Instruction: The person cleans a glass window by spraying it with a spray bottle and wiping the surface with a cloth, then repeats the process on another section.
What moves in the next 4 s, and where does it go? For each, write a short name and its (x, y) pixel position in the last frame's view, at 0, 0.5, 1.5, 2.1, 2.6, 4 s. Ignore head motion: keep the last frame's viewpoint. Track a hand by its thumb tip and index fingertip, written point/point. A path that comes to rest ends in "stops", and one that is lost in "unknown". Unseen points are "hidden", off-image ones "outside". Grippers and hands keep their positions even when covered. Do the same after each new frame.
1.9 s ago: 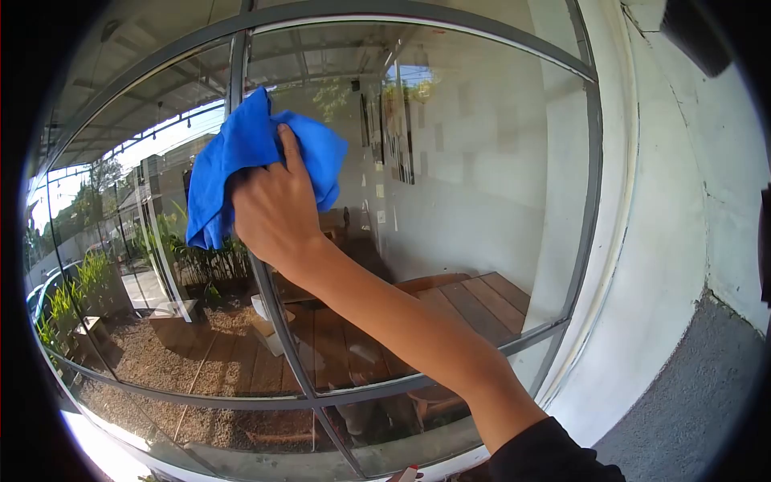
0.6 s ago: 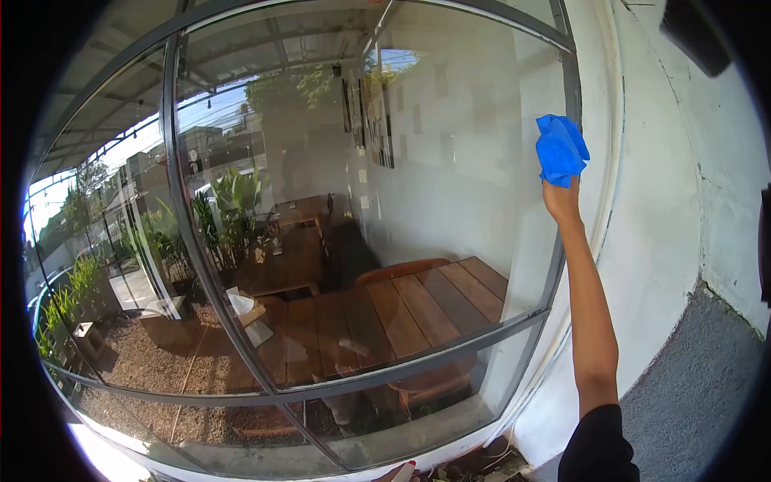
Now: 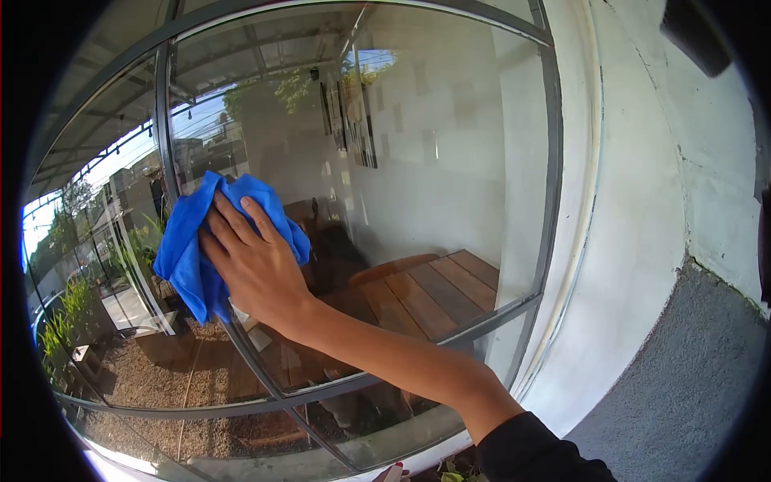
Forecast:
blue cloth: (223, 239) (467, 185) (455, 227) (307, 284) (558, 235) (238, 282)
white spray bottle with red nozzle: (394, 474) (401, 472) outside outside outside outside
left hand: (407, 480)/(401, 467) (413, 476)/(408, 464) (423, 477)/(415, 465) outside/(390, 473) (415, 475)/(410, 464) outside/(351, 477)
right hand: (222, 262)/(211, 231) (466, 205)/(470, 174) (422, 248)/(434, 213) (313, 308)/(304, 280) (553, 236)/(554, 219) (229, 304)/(224, 271)

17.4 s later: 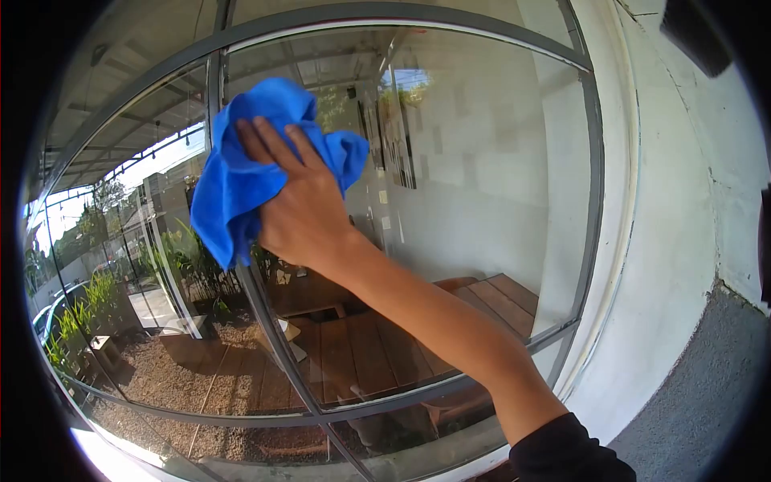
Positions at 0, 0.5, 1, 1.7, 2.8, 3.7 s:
blue cloth: hidden hidden (596, 145) (287, 261) (424, 210) (579, 230)

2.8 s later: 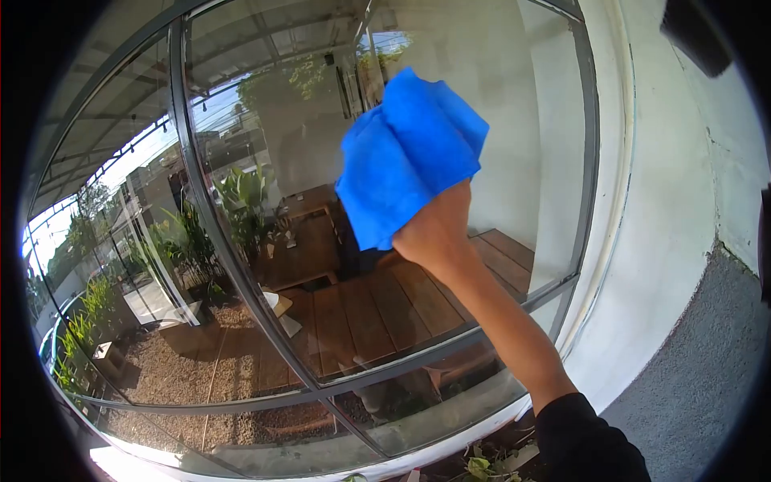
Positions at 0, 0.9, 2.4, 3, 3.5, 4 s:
blue cloth: (410, 154) (576, 179) (590, 238) (495, 328) (341, 394) (533, 329)
white spray bottle with red nozzle: (413, 477) hidden outside outside outside outside
left hand: outside/(418, 472) (427, 479)/(416, 468) outside/(428, 473) outside/(417, 473) outside/(390, 481) outside/(399, 479)
right hand: (373, 190)/(378, 152) (564, 184)/(571, 162) (577, 244)/(584, 225) (473, 339)/(493, 314) (337, 411)/(331, 387) (541, 317)/(531, 314)

